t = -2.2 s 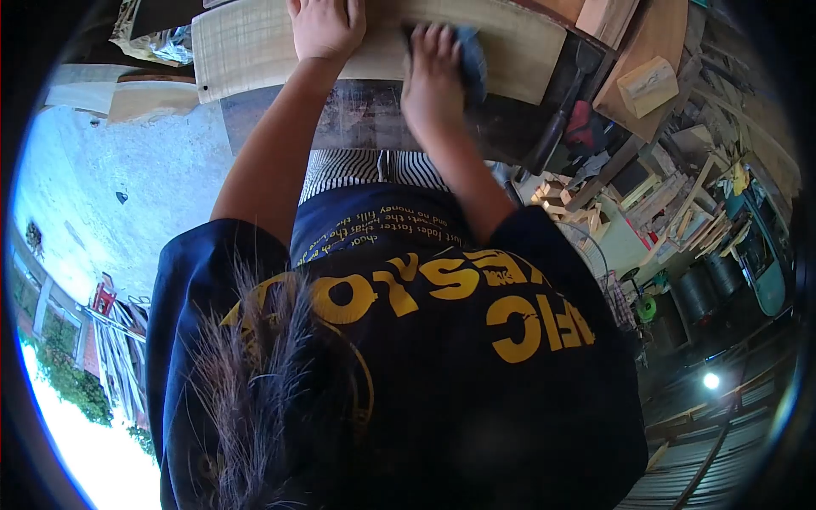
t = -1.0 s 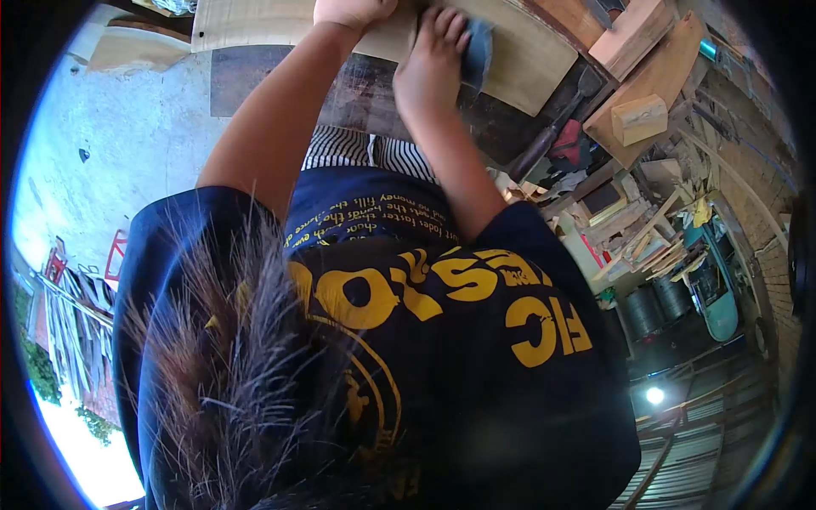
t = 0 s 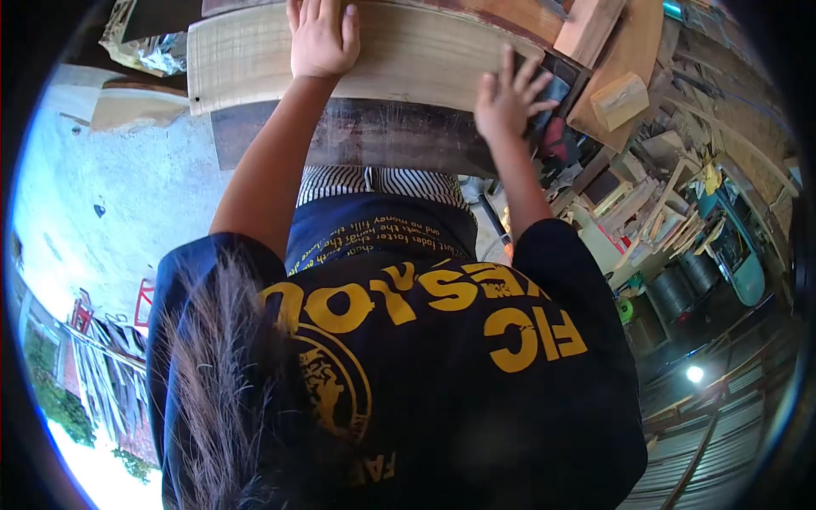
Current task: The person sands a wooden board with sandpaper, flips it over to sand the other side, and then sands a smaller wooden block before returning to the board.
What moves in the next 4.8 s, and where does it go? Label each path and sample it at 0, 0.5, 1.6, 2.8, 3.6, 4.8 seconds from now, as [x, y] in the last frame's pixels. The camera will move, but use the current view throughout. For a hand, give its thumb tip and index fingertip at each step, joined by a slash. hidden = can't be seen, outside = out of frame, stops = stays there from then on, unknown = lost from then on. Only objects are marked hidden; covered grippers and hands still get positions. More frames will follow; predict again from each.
folded sandpaper with blue backing: [529, 96] [549, 76] [536, 246] [438, 65] [393, 101] [395, 78]
left hand: [353, 5]/outside [346, 7]/outside [546, 119]/[554, 90] [199, 107]/[182, 106] [202, 107]/[191, 107] [214, 91]/[192, 104]
right hand: [481, 72]/[506, 46] [534, 86]/[542, 84] [552, 254]/[539, 244] [423, 117]/[396, 92] [353, 121]/[362, 77] [339, 78]/[359, 42]

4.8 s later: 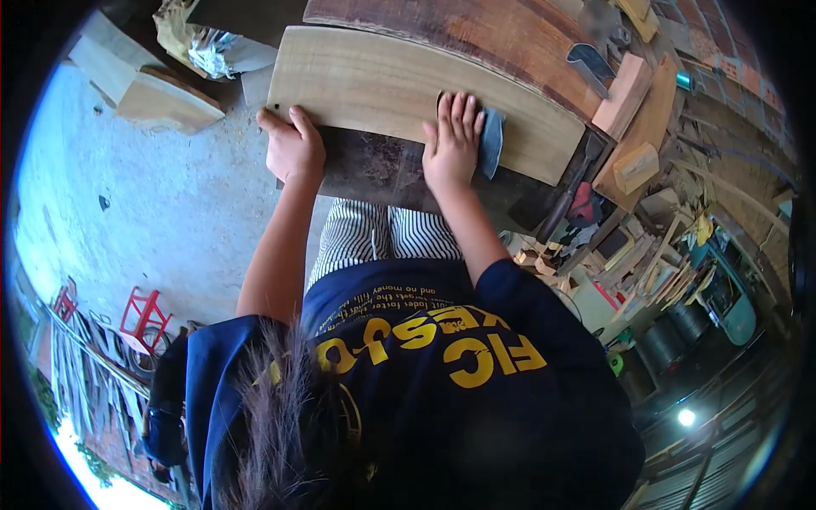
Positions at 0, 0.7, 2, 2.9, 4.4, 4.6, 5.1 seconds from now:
folded sandpaper with blue backing: [476, 135] [485, 130] [472, 106] [466, 103] [443, 146] [449, 96] [430, 147]
left hand: [297, 103]/[263, 110] [299, 105]/[266, 112] [318, 120]/[263, 109] stops
right hand: [423, 124]/[448, 95] [448, 113]/[459, 94] [431, 88]/[439, 68] [426, 87]/[435, 67] [404, 132]/[412, 107] [410, 82]/[420, 57] [390, 132]/[401, 109]

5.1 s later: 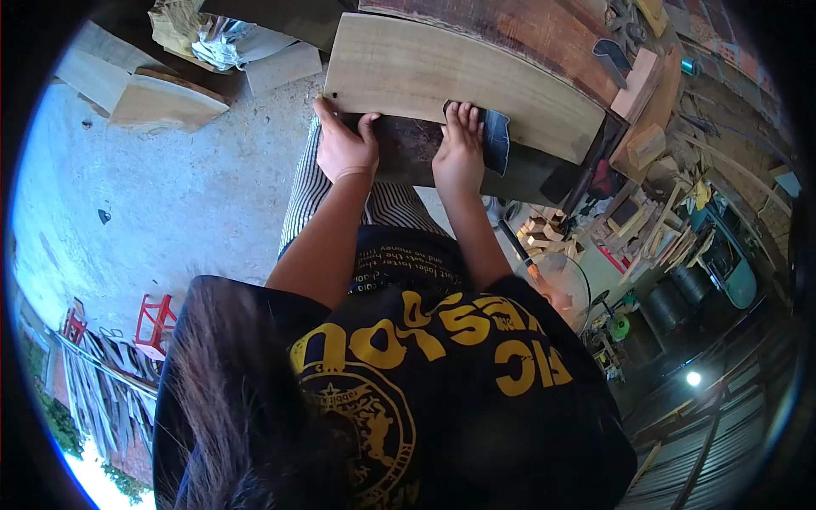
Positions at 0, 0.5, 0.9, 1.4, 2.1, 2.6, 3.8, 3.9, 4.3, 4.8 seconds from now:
folded sandpaper with blue backing: [483, 135] [477, 123] [467, 139] [476, 100] [460, 132] [450, 129] [451, 107] [445, 127] stops
left hand: [371, 113]/[314, 98] [373, 112]/[313, 100] [373, 112]/[314, 101] [370, 110]/[312, 98] [373, 111]/[312, 101] [371, 110]/[311, 98] [361, 115]/[319, 100] [360, 115]/[319, 99] [366, 115]/[334, 95] [364, 114]/[339, 99]
right hand: [444, 121]/[453, 98] [434, 108]/[445, 82] [428, 122]/[437, 100] [434, 86]/[443, 60] [420, 120]/[429, 97] [406, 116]/[417, 90] [408, 92]/[414, 63] [403, 115]/[405, 86] [409, 110]/[416, 85] [406, 112]/[413, 88]

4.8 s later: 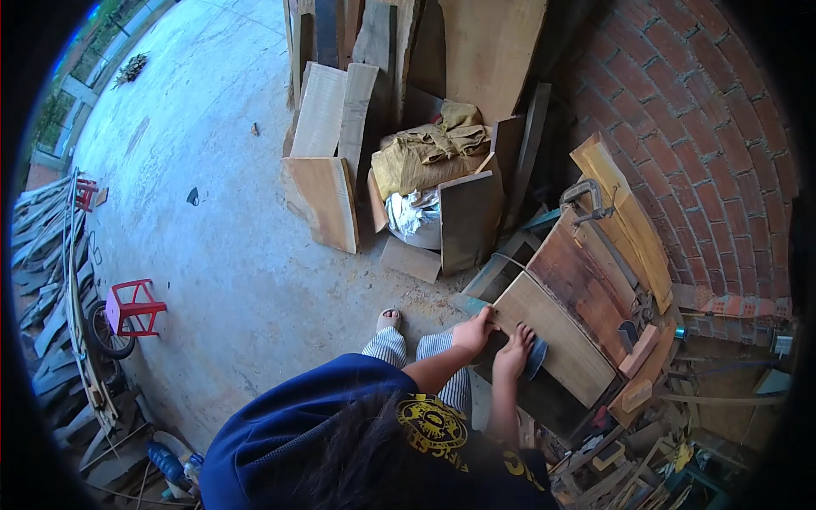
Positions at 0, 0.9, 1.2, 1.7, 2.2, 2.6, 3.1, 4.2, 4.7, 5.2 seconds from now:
folded sandpaper with blue backing: [532, 353] [522, 359] [545, 328] [528, 344] [520, 340] [511, 337] [523, 318] [529, 332] [542, 324] [556, 354]
right hand: [512, 337]/[521, 325] [501, 345]/[512, 334] [527, 313]/[536, 301] [507, 329]/[517, 315] [499, 322]/[510, 311] [484, 325]/[497, 310] [500, 302]/[513, 289] [506, 317]/[515, 302] [520, 317]/[528, 301] [543, 336]/[560, 332]

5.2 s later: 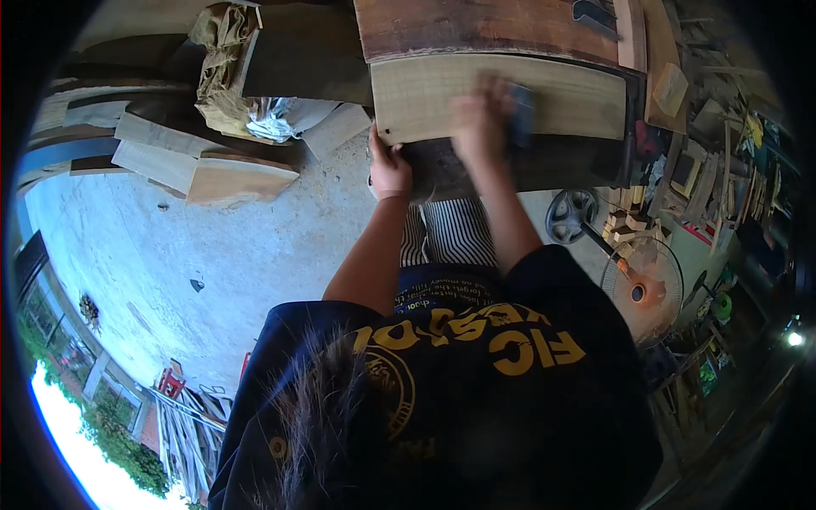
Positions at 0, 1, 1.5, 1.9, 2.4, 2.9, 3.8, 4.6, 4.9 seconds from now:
folded sandpaper with blue backing: [509, 112] [616, 111] [616, 113] [616, 115] [569, 88] [556, 88] [622, 105] [630, 117] [472, 97]
left hand: [395, 147]/[370, 123] [289, 157]/[262, 173] [418, 111]/[400, 93] [385, 118]/[368, 113] [379, 122]/[369, 125] [381, 120]/[372, 125] [381, 118]/[368, 121] [379, 119]/[360, 120] [374, 122]/[357, 122]
right hand: [469, 105]/[488, 83] [591, 85]/[607, 78] unknown

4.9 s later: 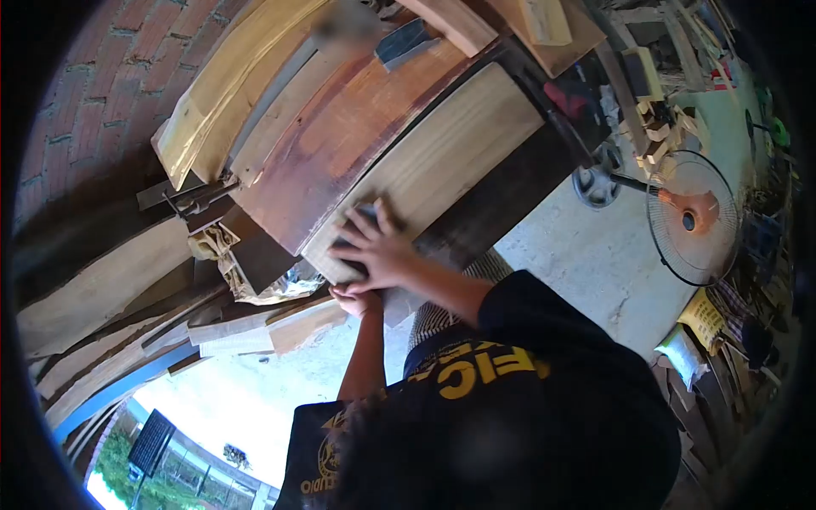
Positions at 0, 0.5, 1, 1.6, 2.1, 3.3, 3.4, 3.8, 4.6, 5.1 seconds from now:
light wooden board: [418, 172] [418, 172] [418, 172] [418, 172] [412, 173] [383, 157] [386, 147] [386, 150] [418, 206] [401, 172]
folded sandpaper with blue backing: [367, 235] [345, 257] [360, 247] [361, 265] [545, 153] [528, 132] [529, 124] [532, 114] [527, 124] [522, 132]
left hand: [335, 283]/[331, 280] [336, 283]/[336, 276] [335, 282]/[342, 279] [333, 282]/[341, 278] [355, 300]/[339, 292] [315, 272]/[299, 263] [328, 269]/[303, 267] [345, 274]/[317, 274] [382, 306]/[348, 300] [369, 286]/[337, 278]
right hand: [360, 282]/[338, 238] [332, 284]/[317, 253] [359, 274]/[351, 238] [366, 281]/[345, 252] [547, 128]/[542, 129] [521, 102]/[498, 75] [522, 98]/[502, 79] [525, 89]/[522, 98] [544, 168]/[536, 170] [520, 118]/[518, 105]

